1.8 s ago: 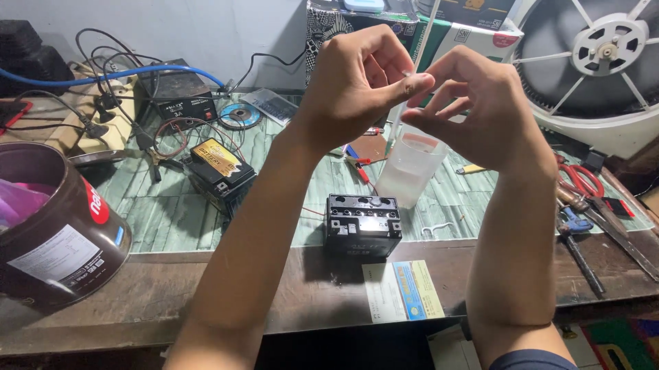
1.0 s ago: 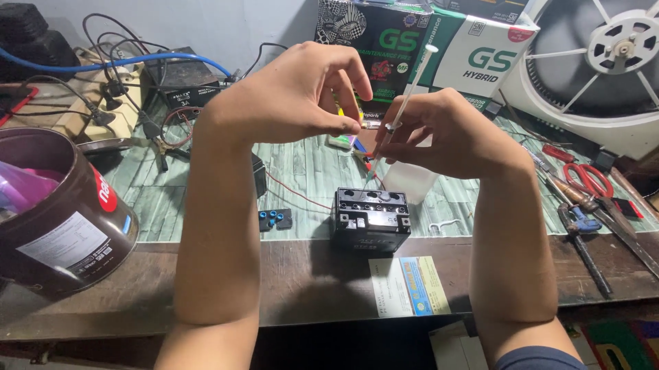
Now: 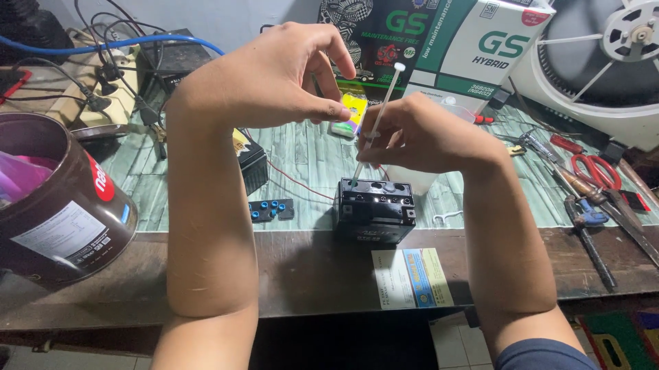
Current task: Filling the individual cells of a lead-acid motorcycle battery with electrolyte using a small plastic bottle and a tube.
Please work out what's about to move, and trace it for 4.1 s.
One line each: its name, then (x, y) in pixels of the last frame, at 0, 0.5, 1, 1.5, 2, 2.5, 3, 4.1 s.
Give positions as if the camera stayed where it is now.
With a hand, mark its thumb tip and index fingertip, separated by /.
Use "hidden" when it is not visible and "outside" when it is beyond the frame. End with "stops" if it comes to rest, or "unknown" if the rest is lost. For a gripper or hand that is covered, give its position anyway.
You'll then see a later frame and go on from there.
thin plastic syringe with white plunger: (372, 136) (353, 147) (359, 143) (363, 144) (362, 141) (361, 143) (360, 148) (358, 150)
left hand: (348, 118)/(344, 84) (365, 32)/(359, 92) (394, 74)/(383, 136) (401, 49)/(388, 120) (355, 116)/(360, 50) (355, 142)/(384, 15) (352, 137)/(402, 66) (342, 120)/(364, 103)
right hand: (360, 161)/(365, 157) (359, 158)/(363, 151) (381, 148)/(380, 130) (381, 152)/(388, 124) (375, 135)/(371, 53) (375, 137)/(372, 85) (378, 137)/(379, 81) (378, 132)/(387, 134)

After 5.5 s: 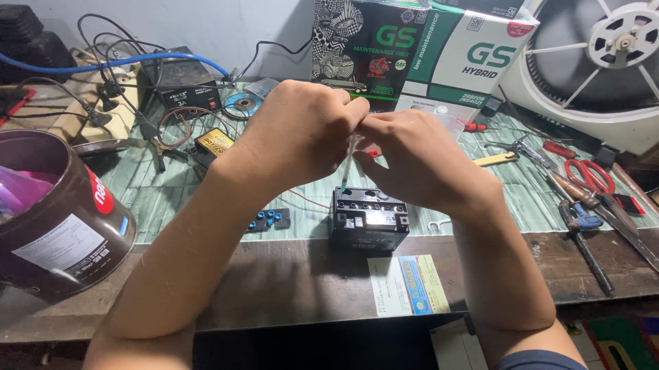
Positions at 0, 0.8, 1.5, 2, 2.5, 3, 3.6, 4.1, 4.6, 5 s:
thin plastic syringe with white plunger: (349, 159) (480, 91) (440, 119) (437, 120) (434, 119) (427, 123) (417, 116) (416, 119) (422, 120) (427, 121)
left hand: (338, 127)/(339, 126) (400, 133)/(390, 118) (449, 118)/(437, 112) (447, 121)/(440, 114) (442, 120)/(432, 118) (438, 123)/(426, 122) (426, 116)/(428, 111) (430, 117)/(428, 113) (431, 120)/(431, 116) (430, 121)/(434, 122)
right hand: (362, 152)/(367, 153) (498, 80)/(496, 72) (449, 110)/(452, 108) (434, 104)/(455, 116) (433, 105)/(457, 125) (431, 113)/(449, 131) (423, 103)/(439, 114) (432, 111)/(439, 115) (430, 108)/(441, 121) (427, 112)/(445, 124)

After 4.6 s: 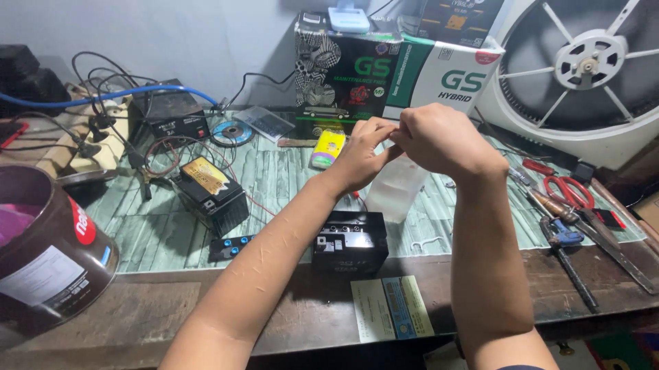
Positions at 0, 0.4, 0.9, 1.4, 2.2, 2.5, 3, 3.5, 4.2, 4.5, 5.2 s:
left hand: (406, 142)/(407, 138) (405, 143)/(410, 143) (407, 148)/(413, 147) (412, 149)/(414, 138) (410, 149)/(409, 144) (410, 151)/(409, 145) (410, 150)/(409, 143) (412, 155)/(406, 154) (413, 158)/(391, 155) (408, 151)/(395, 151) (409, 148)/(403, 132)
right hand: (404, 131)/(415, 142) (400, 135)/(418, 146) (408, 138)/(425, 145) (407, 133)/(428, 136) (418, 117)/(434, 119) (420, 117)/(435, 118) (422, 115)/(438, 118) (406, 112)/(434, 122) (389, 118)/(417, 122) (406, 86)/(437, 96) (388, 131)/(404, 130)

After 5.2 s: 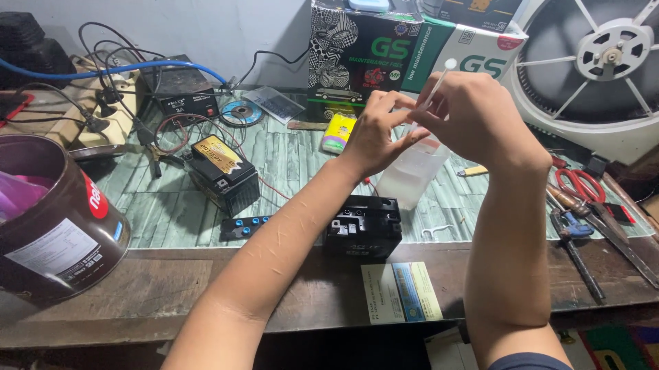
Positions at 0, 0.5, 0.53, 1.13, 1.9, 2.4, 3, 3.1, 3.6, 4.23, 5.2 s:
thin plastic syringe with white plunger: (416, 120) (454, 86) (451, 88) (365, 146) (361, 163) (360, 174) (360, 172) (358, 174) (363, 175) stops
left hand: (429, 134)/(422, 118) (361, 55)/(374, 55) (349, 44)/(362, 46) (293, 17)/(316, 51) (389, 79)/(368, 119) (391, 117)/(392, 151) (389, 112)/(381, 159) (386, 108)/(374, 159) (398, 131)/(383, 148) (391, 141)/(379, 163) (388, 195)/(400, 113)
right hand: (409, 116)/(425, 116) (429, 85)/(450, 91) (422, 91)/(440, 97) (351, 164)/(358, 157) (356, 177)/(363, 170) (395, 177)/(397, 159) (380, 177)/(387, 163) (368, 187)/(378, 170) (350, 185)/(365, 180) (362, 184)/(367, 170) (364, 189)/(368, 179)

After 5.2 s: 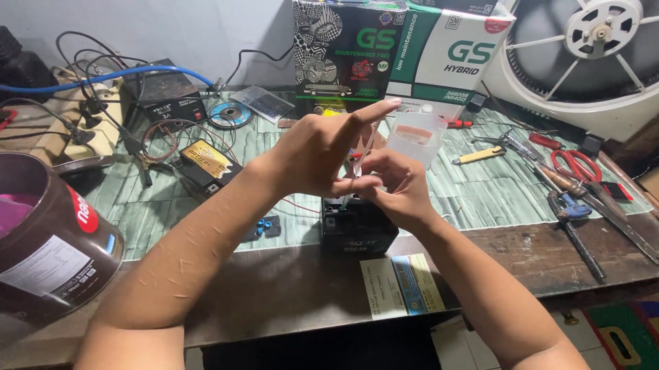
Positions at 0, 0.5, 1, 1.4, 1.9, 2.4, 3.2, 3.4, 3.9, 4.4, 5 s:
thin plastic syringe with white plunger: (355, 172) (353, 169) (354, 169) (356, 168) (357, 169) (367, 179) hidden hidden hidden hidden hidden
left hand: (380, 189)/(386, 104) (372, 185)/(381, 109) (370, 175)/(381, 112) (366, 168)/(379, 110) (367, 165)/(380, 126) (366, 162)/(369, 149) (470, 121)/(476, 126) (469, 117)/(473, 107) (418, 108)/(420, 107) (433, 103)/(430, 108) (429, 108)/(438, 100)
right hand: (356, 185)/(360, 174) (347, 190)/(351, 175) (351, 188)/(351, 173) (353, 181)/(351, 173) (355, 178)/(355, 171) (360, 176)/(361, 175) (472, 127)/(475, 138) (464, 113)/(460, 127) (416, 122)/(428, 122) (424, 116)/(425, 119) (427, 117)/(432, 125)

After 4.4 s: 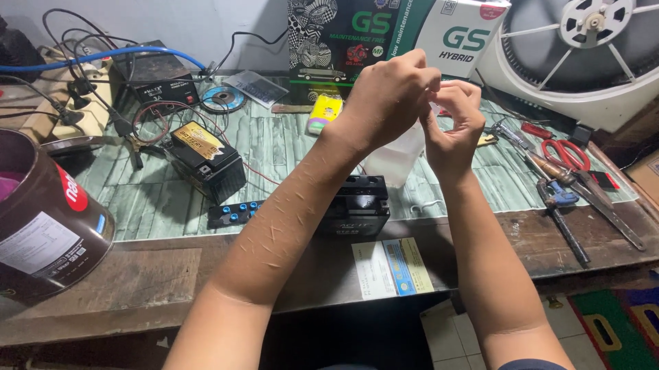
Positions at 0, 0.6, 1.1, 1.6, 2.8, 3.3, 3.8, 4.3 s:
thin plastic syringe with white plunger: hidden hidden hidden hidden (417, 109) (415, 109) (510, 109) (412, 127)
left hand: (427, 88)/(424, 94) (422, 94)/(432, 85) (420, 93)/(439, 77) (414, 89)/(441, 66) (414, 66)/(436, 50) (436, 65)/(427, 68) (365, 26)/(321, 47) (307, 32)/(294, 21)
right hand: (417, 101)/(419, 104) (420, 102)/(425, 111) (421, 110)/(423, 113) (412, 109)/(420, 114) (406, 112)/(413, 114) (411, 113)/(416, 115) (502, 113)/(496, 110) (417, 137)/(410, 117)

